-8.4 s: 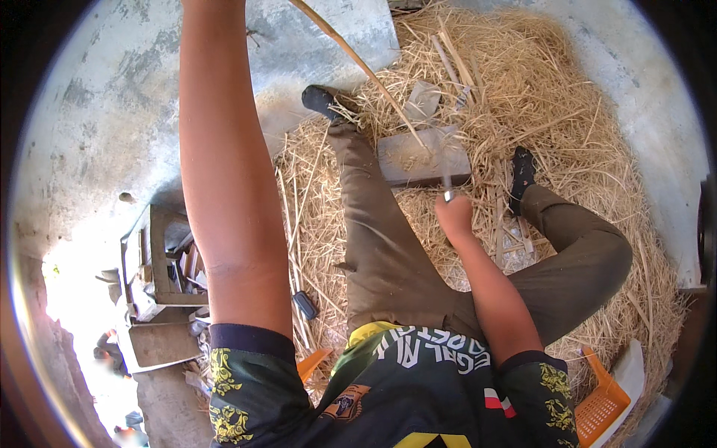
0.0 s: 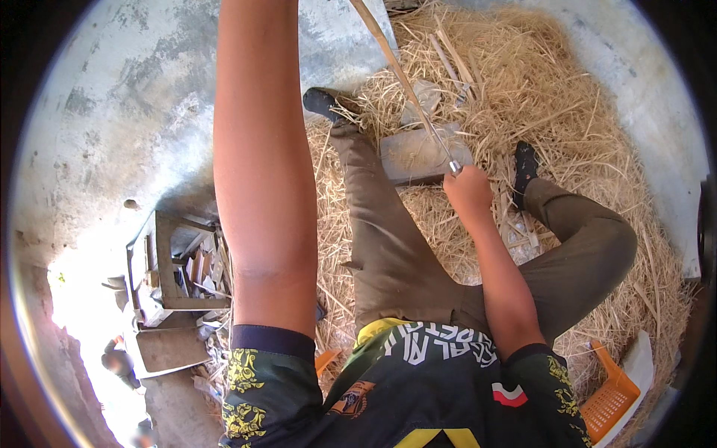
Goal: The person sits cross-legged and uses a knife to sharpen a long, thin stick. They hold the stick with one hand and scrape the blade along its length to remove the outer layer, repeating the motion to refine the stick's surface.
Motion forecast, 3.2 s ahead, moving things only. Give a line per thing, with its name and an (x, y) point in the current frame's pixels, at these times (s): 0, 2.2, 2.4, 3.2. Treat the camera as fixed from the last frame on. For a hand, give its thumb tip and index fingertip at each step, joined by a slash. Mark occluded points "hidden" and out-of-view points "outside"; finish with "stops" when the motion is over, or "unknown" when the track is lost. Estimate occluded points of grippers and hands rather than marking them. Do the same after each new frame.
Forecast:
long steel machete knife: (438, 140) (441, 137) (404, 89) (437, 136)
right hand: (449, 174)/(457, 180) (446, 183)/(452, 189) (431, 166)/(440, 177) (441, 185)/(445, 191)

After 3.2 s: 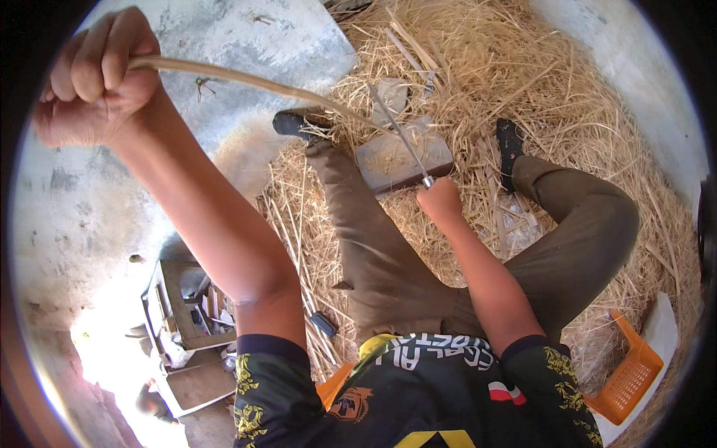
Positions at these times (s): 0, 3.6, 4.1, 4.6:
long thin wooden stick: (286, 90) hidden hidden (300, 81)
long steel machete knife: (403, 139) (441, 112) (422, 138) (409, 159)
right hand: (418, 188)/(423, 193) (429, 174)/(433, 182) (424, 185)/(428, 196) (428, 202)/(436, 204)

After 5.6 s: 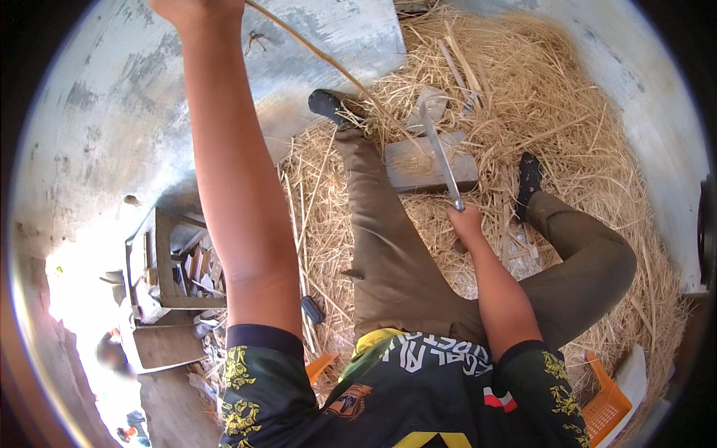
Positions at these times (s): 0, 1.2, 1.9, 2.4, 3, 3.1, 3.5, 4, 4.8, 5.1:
long thin wooden stick: (336, 65) (333, 87) (336, 75) (432, 32) (501, 1) outside outside outside (454, 32) (462, 58)
long steel machete knife: (443, 161) (444, 150) (451, 125) (409, 76) (511, 47) (530, 55) (626, 61) (358, 81) (437, 145) (468, 107)
right hand: (449, 210)/(453, 217) (457, 201)/(464, 209) (446, 181)/(451, 187) (432, 155)/(439, 154) (477, 135)/(485, 159) (498, 135)/(510, 168) (603, 158)/(606, 181) (452, 89)/(459, 80) (516, 139)/(518, 133) (531, 130)/(536, 128)

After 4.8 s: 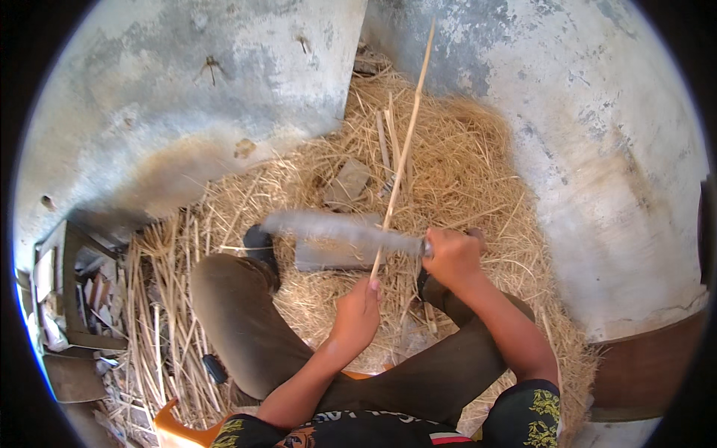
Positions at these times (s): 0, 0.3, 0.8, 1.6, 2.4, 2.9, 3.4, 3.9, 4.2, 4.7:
long thin wooden stick: (411, 129) (408, 154) (457, 205) (452, 169) (492, 214) (463, 179) (449, 184) (449, 169) (438, 161) (446, 170)
long steel machete knife: (356, 233) (394, 196) (518, 196) (406, 201) (492, 168) (476, 167) (451, 161) (407, 199) (381, 252) (378, 240)
left hand: (379, 279)/(379, 294) (386, 284)/(385, 298) (404, 303)/(398, 313) (401, 293)/(397, 317) (425, 322)/(414, 344) (400, 301)/(391, 309) (385, 295)/(375, 299) (387, 291)/(377, 296) (379, 290)/(369, 296) (386, 294)/(377, 298)
right hand: (436, 238)/(439, 234) (450, 228)/(456, 227) (513, 205)/(515, 206) (467, 236)/(472, 232) (510, 213)/(515, 216) (499, 225)/(504, 229) (478, 221)/(486, 221) (468, 236)/(474, 232) (452, 243)/(458, 239) (454, 237)/(461, 234)

